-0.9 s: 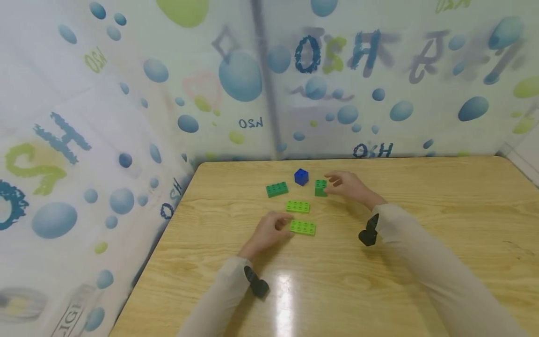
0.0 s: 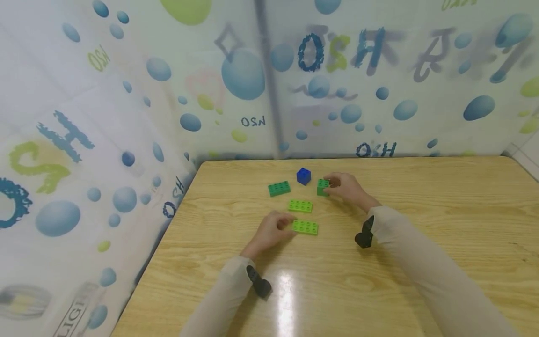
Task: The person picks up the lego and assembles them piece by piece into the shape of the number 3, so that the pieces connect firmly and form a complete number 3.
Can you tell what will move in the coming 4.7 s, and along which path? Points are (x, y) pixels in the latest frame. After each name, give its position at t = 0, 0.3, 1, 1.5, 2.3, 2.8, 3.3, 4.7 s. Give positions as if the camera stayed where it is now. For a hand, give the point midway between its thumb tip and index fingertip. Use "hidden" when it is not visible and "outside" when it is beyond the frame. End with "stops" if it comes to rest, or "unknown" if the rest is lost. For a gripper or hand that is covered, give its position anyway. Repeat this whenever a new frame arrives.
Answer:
small green square brick: (323, 187) (323, 189) (317, 196) (315, 203) (312, 217) (312, 220) stops
right hand: (320, 184) (319, 186) (313, 193) (311, 200) (308, 214) (308, 218) stops

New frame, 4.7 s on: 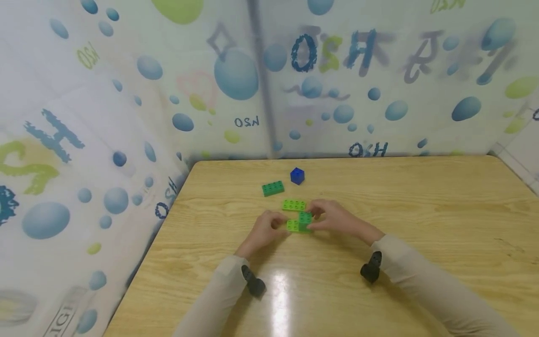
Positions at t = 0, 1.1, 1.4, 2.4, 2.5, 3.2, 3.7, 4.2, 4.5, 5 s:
right hand: (301, 221) (297, 199) (291, 191) (273, 182) stops

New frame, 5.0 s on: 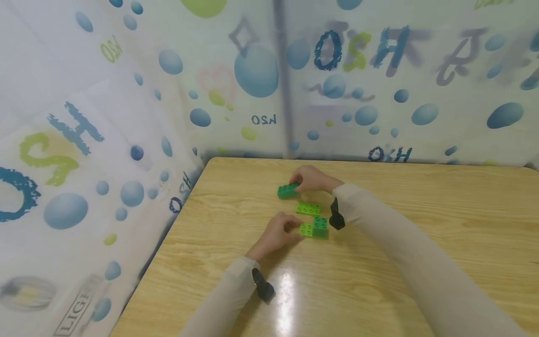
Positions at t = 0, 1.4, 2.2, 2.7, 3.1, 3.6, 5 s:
long dark green brick: (289, 191) (293, 192) (302, 192) (304, 193) (309, 194) (317, 198) (316, 216)
right hand: (288, 187) (292, 188) (301, 189) (304, 191) (310, 192) (317, 195) (319, 215)

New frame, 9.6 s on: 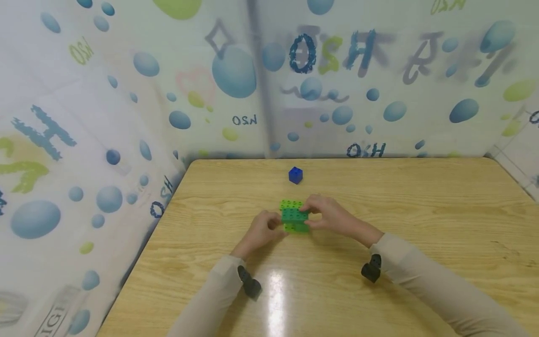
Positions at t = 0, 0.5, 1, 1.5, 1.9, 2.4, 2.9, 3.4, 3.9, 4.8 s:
right hand: (298, 218) (298, 219) (298, 217) (300, 214) (302, 197) (298, 180) (292, 171) (291, 172) (292, 171) (300, 175)

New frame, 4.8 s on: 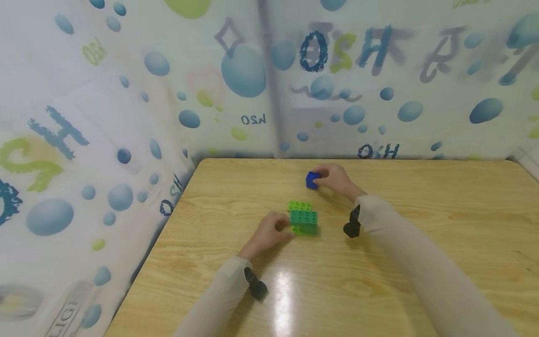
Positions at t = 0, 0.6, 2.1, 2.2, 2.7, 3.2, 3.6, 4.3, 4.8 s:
blue square brick: (312, 180) (314, 181) (307, 196) (307, 198) (309, 206) (310, 209) stops
right hand: (309, 176) (309, 176) (304, 192) (305, 193) (305, 200) (307, 204) (307, 205) (308, 208) (307, 210)

